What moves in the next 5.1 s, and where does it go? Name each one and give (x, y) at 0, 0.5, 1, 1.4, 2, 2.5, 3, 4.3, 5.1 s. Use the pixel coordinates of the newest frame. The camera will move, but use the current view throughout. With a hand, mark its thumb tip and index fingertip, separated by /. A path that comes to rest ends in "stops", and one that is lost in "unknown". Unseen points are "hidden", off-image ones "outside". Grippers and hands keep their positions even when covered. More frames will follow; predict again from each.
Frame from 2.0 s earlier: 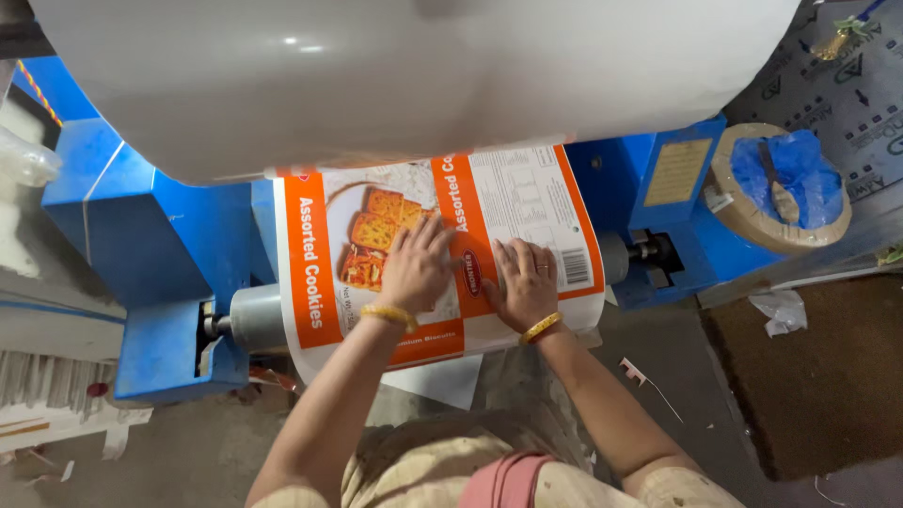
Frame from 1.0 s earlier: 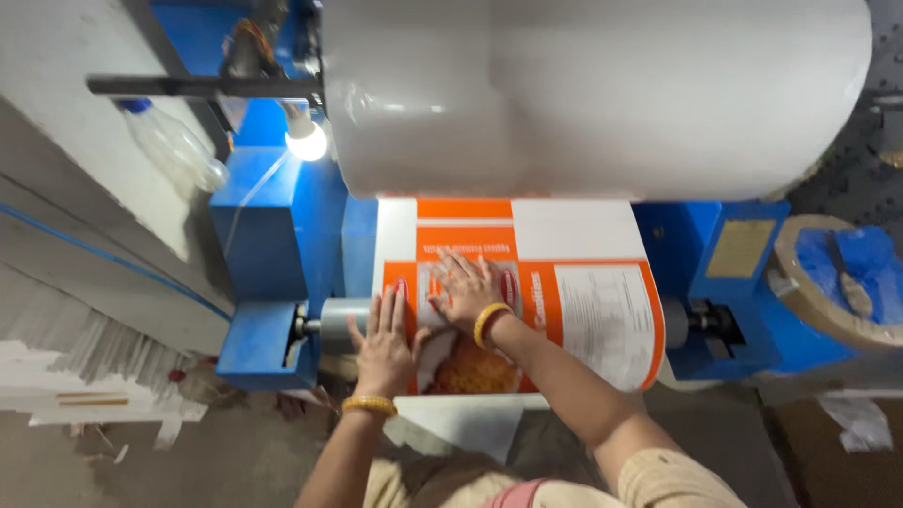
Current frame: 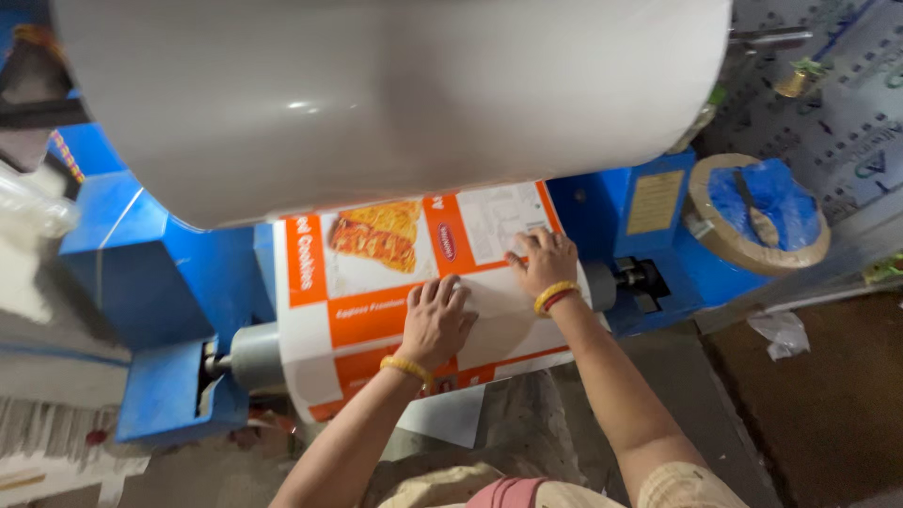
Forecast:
orange and white printed cookie packaging sheet roll: (426, 294) (429, 295) (438, 283) (435, 284) (422, 283) (422, 285) (437, 281) (428, 278) (445, 280)
left hand: (475, 317)/(466, 290) (320, 271)/(299, 249) (338, 324)/(313, 297) (336, 379)/(317, 359) (436, 323)/(429, 287) (374, 276)/(358, 246) (357, 331)/(334, 297) (452, 304)/(442, 268) (347, 323)/(325, 293)
right hand: (507, 251)/(518, 232) (512, 292)/(532, 273) (389, 314)/(388, 271) (453, 237)/(463, 209) (466, 294)/(483, 256) (481, 325)/(494, 298) (404, 334)/(407, 285) (506, 322)/(530, 281) (395, 359)/(397, 306)

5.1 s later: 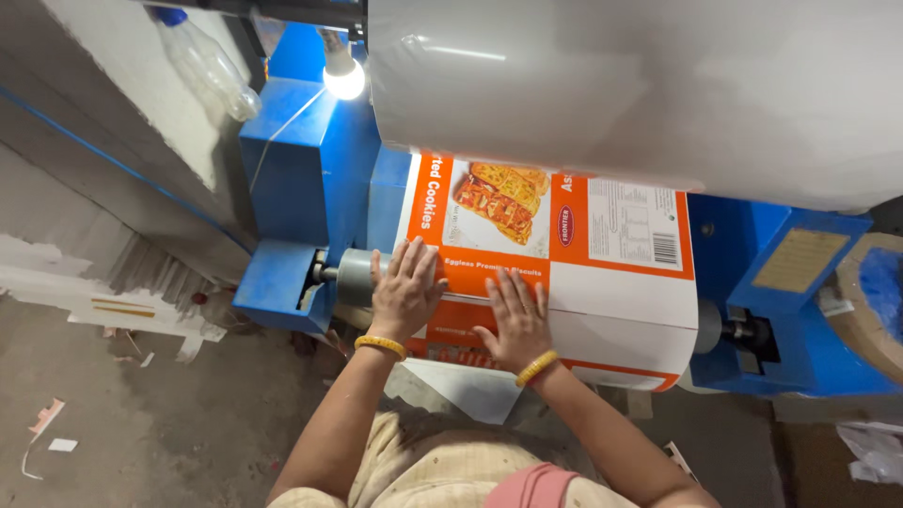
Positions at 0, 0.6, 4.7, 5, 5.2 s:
orange and white printed cookie packaging sheet roll: (545, 271) (539, 267) hidden (625, 307) (594, 284)
left hand: (443, 282)/(433, 249) (421, 342)/(420, 320) (780, 446)/(821, 423) (628, 354)/(648, 320) (539, 315)/(546, 278)
right hand: (476, 328)/(493, 281) (599, 263)/(618, 238) unknown

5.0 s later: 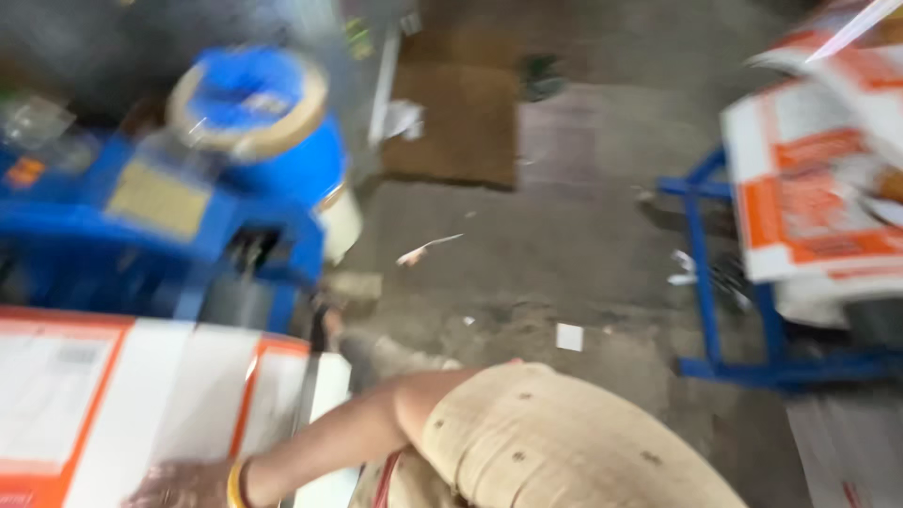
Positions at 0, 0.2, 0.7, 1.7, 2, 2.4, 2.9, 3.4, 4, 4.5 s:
orange and white printed cookie packaging sheet roll: (148, 409) (100, 454) outside outside outside outside outside outside outside outside
left hand: (219, 401)/(171, 382) outside outside outside outside outside outside outside outside outside
right hand: outside outside/(113, 504) (132, 424)/(101, 389) (211, 500)/(156, 478) outside outside/(63, 492) outside/(136, 497) (230, 483)/(182, 472) outside outside

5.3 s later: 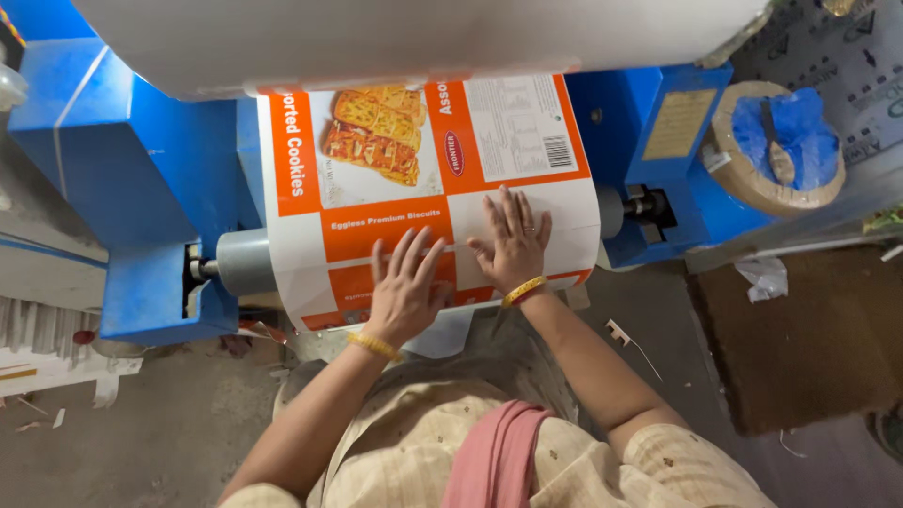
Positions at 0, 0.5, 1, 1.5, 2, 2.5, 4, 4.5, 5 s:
orange and white printed cookie packaging sheet roll: (429, 200) (428, 207) (438, 222) (438, 217) (435, 230) (430, 206) (440, 217) (434, 220) (427, 217)
left hand: (448, 287)/(438, 241) (404, 214)/(387, 178) (353, 265)/(326, 228) (359, 332)/(335, 294) (370, 345)/(351, 314) (478, 286)/(475, 239) (353, 349)/(336, 321) (459, 296)/(463, 253) (377, 201)/(361, 165)
right hand: (471, 241)/(490, 198) (482, 311)/(491, 268) (444, 293)/(443, 253) (487, 184)/(497, 155) (501, 254)/(517, 218) (505, 301)/(523, 260) (477, 189)/(489, 154) (489, 259)/(499, 220) (492, 321)/(494, 281)

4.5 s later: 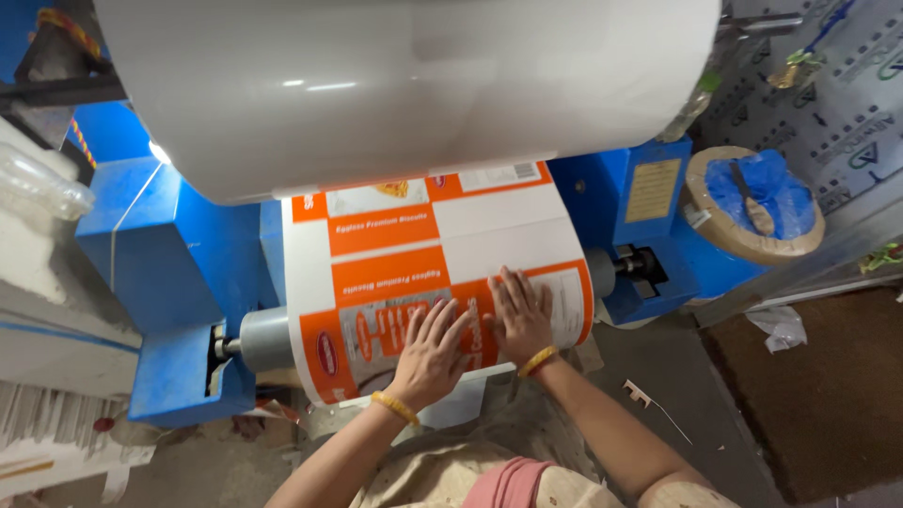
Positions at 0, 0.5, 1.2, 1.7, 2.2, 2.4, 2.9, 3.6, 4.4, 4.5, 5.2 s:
left hand: (463, 353)/(462, 311) (382, 269)/(367, 238) (355, 360)/(328, 324) (361, 409)/(342, 379) (447, 334)/(444, 294) (471, 299)/(467, 262) (345, 270)/(323, 242) (364, 367)/(336, 334) (462, 324)/(454, 283) (483, 306)/(475, 267) (334, 286)/(313, 261)
right hand: (488, 315)/(494, 278) (497, 377)/(495, 337) (429, 297)/(433, 258) (486, 229)/(496, 200) (493, 286)/(488, 255) (494, 312)/(493, 279) (487, 340)/(488, 304) (443, 236)/(451, 205) (479, 287)/(484, 252) (486, 302)/(489, 267) (490, 359)/(484, 324)

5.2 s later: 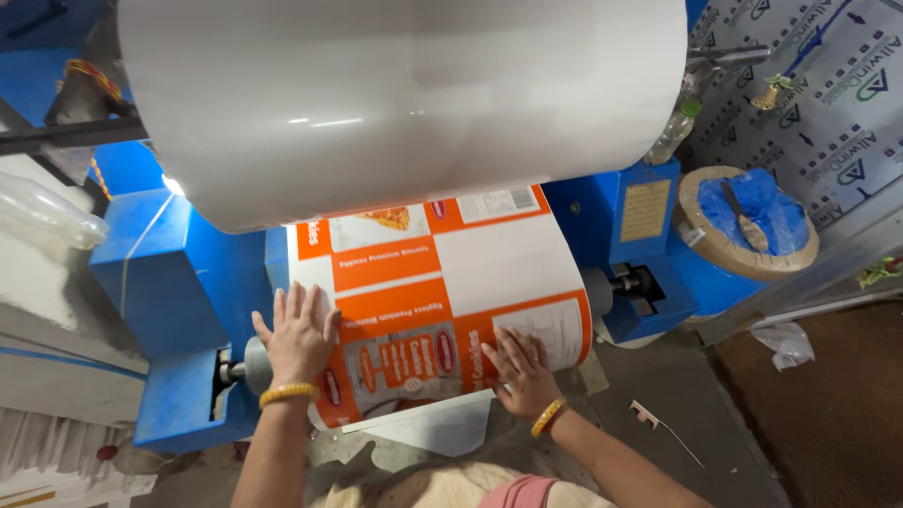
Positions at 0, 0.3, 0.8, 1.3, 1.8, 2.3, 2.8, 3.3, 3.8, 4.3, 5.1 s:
orange and white printed cookie packaging sheet roll: (437, 305) (440, 297) (437, 287) (436, 301) (434, 298) (442, 301) (442, 297) (432, 293) (423, 292) (438, 292) (438, 284)
left hand: (337, 310)/(317, 286) (341, 351)/(318, 320) (348, 406)/(328, 380) (410, 380)/(399, 347) (380, 303)/(369, 276) (342, 350)/(317, 318) (350, 409)/(325, 382) (413, 376)/(405, 343) (436, 317)/(420, 280) (368, 338)/(335, 305) (373, 432)/(343, 397)
right hand: (490, 380)/(484, 344) (435, 357)/(430, 317) (432, 283)/(435, 248) (465, 325)/(471, 287) (483, 379)/(481, 339) (466, 315)/(472, 275) (454, 271)/(463, 237) (468, 319)/(478, 280) (494, 382)/(491, 341) (493, 400)/(483, 364) (459, 292)/(463, 256)

